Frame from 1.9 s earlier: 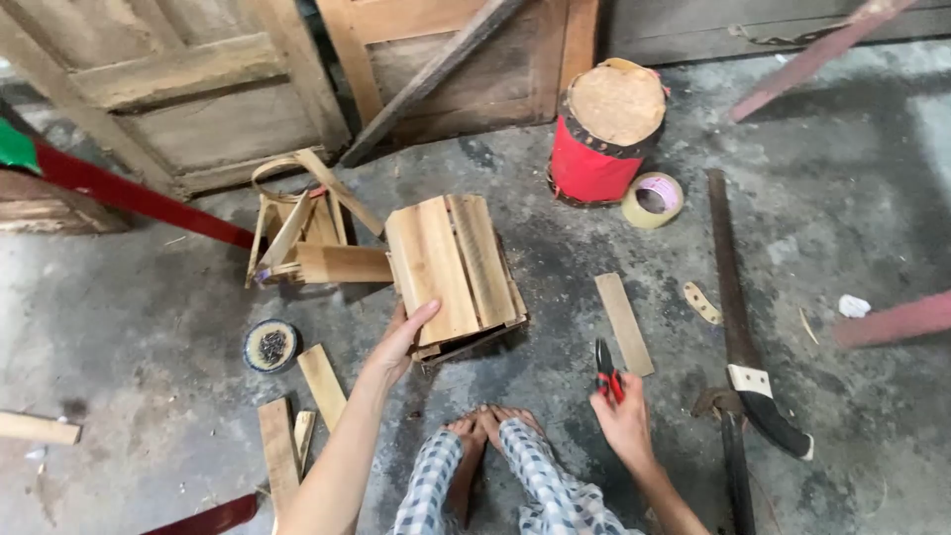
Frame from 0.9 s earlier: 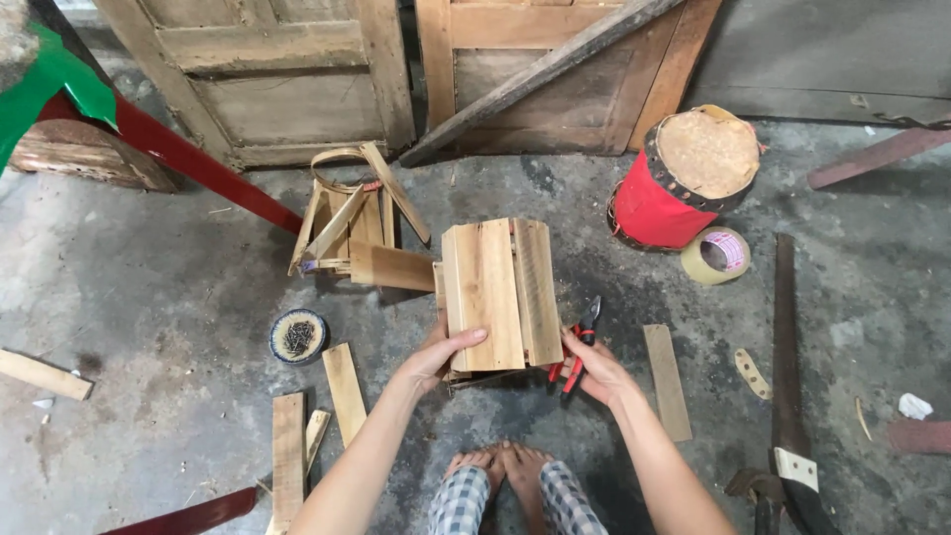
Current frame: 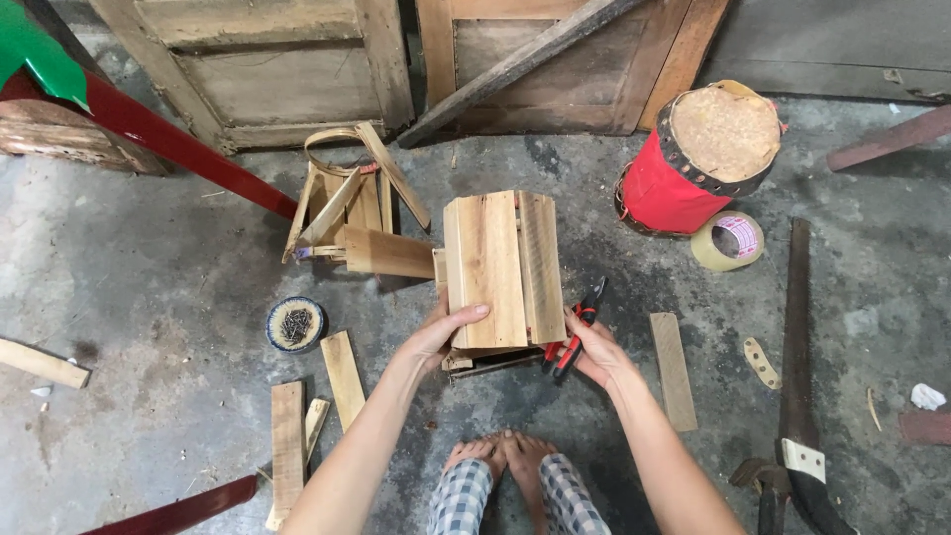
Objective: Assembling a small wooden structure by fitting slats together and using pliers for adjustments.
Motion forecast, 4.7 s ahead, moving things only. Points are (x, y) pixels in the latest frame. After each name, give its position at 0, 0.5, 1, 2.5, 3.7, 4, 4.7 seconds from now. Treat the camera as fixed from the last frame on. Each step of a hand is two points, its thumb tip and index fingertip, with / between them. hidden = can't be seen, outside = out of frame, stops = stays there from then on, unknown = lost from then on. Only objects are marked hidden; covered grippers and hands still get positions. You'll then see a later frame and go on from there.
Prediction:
wooden slat drum shell: (504, 270) (505, 270) (505, 269) (485, 265) stops
red and black pliers: (580, 324) (580, 325) (580, 324) (522, 286) stops
left hand: (483, 311)/(461, 285) (485, 311)/(465, 284) (484, 308)/(464, 283) (319, 338)/(320, 330) (444, 392)/(448, 386) (427, 362)/(431, 354) (415, 357)/(413, 355)
right hand: (569, 311)/(565, 316) (569, 313)/(565, 317) (568, 310)/(565, 316) (493, 309)/(526, 290) stops

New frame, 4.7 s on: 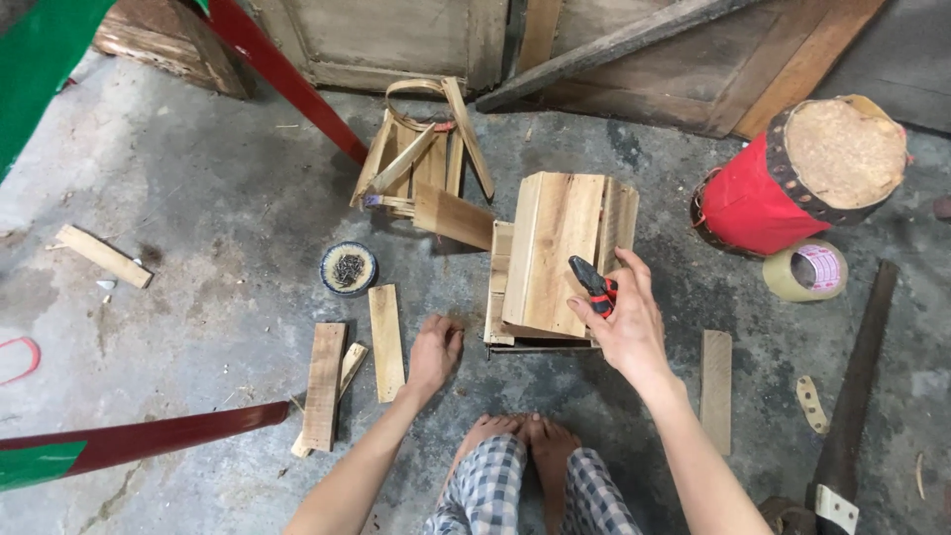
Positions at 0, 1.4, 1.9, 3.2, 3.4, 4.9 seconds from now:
left hand: (461, 335)/(459, 332) (337, 268)/(340, 264) (334, 268)/(340, 261) (544, 353)/(547, 348) (532, 340)/(536, 348) (538, 343)/(542, 347)

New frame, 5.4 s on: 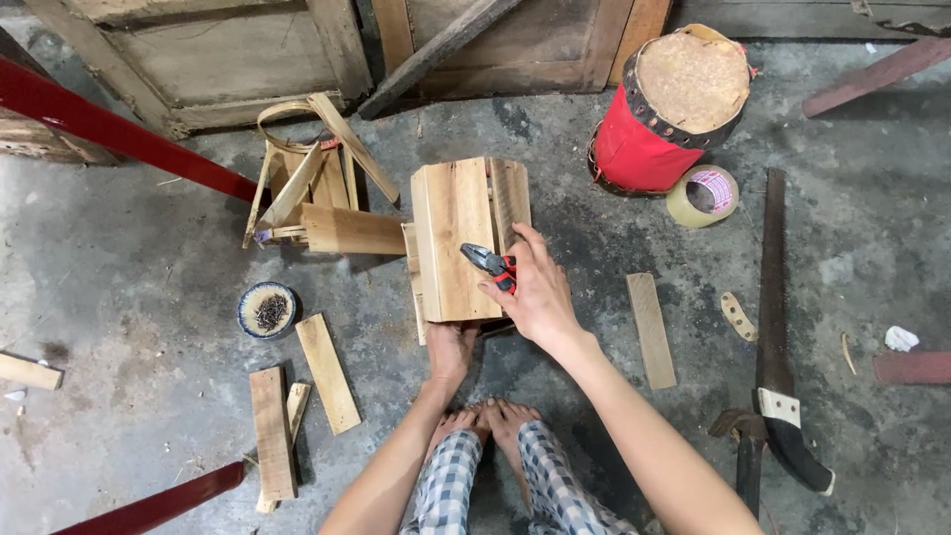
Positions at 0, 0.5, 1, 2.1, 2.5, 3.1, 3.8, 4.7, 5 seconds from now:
red and black pliers: (493, 267) (496, 271) (537, 388) (498, 348) stops
right hand: (481, 287)/(508, 263) (480, 287)/(508, 266) (528, 397)/(541, 388) (496, 361)/(504, 319) (496, 365)/(502, 323) (495, 365)/(503, 324) (495, 361)/(500, 321) stops

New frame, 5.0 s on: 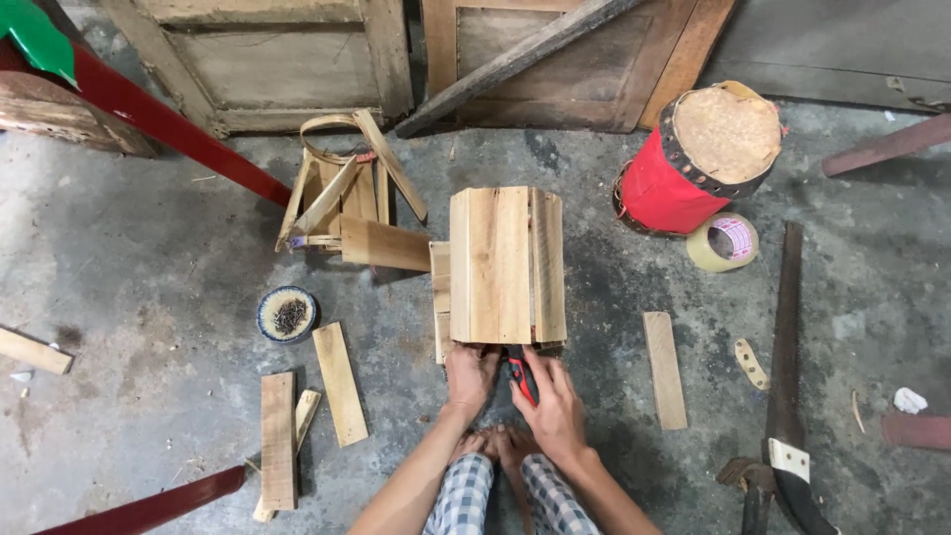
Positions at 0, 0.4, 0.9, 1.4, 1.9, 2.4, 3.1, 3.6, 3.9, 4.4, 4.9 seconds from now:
left hand: (491, 355)/(490, 348) (492, 354)/(492, 345) (496, 352)/(491, 343) (494, 353)/(490, 342) (488, 358)/(488, 350) (488, 362)/(490, 349) (481, 343)/(467, 323) (477, 341)/(469, 323) (476, 339)/(474, 324) stops

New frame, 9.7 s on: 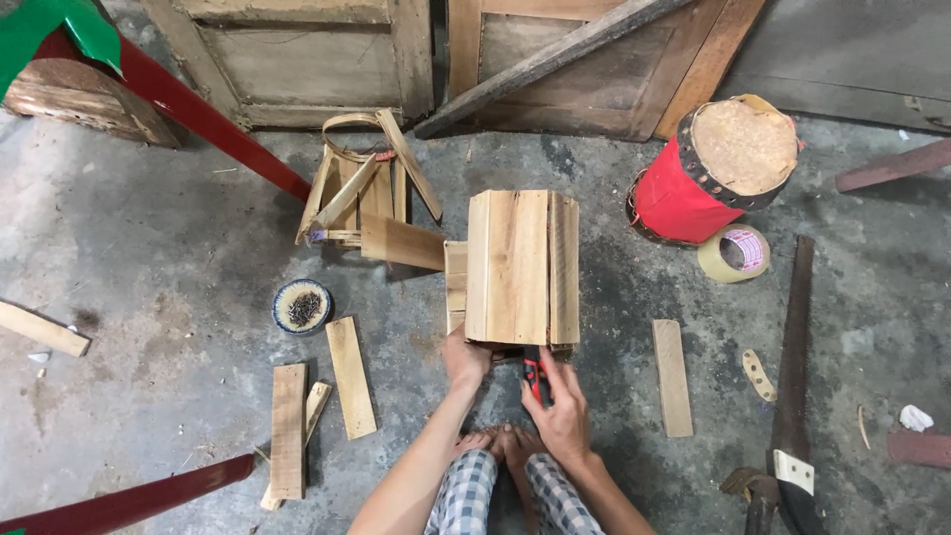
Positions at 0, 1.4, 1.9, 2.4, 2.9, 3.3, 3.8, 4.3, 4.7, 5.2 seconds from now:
wooden slat drum shell: (523, 267) (527, 269) (524, 267) (522, 270) (522, 268) (518, 256) (522, 250) (521, 251) (520, 244) (518, 241)
red and black pliers: (535, 374) (540, 374) (588, 426) (604, 462) (609, 468) (614, 475) (621, 486) stops
left hand: (487, 344)/(482, 324) (486, 342)/(480, 324) (488, 343)/(483, 327) (482, 350)/(483, 327) (487, 338)/(486, 330) (490, 337)/(485, 334) (509, 329)/(501, 324) (504, 325)/(496, 320) (502, 317)/(486, 309) (505, 315)/(485, 298)
right hand: (527, 388)/(543, 347) (533, 386)/(544, 344) (581, 450)/(595, 406) (600, 477)/(612, 436) (545, 337)/(579, 304) (553, 325)/(573, 288) (561, 321)/(578, 263) (562, 309)/(578, 263) (563, 296)/(576, 257) (562, 283)/(576, 248)

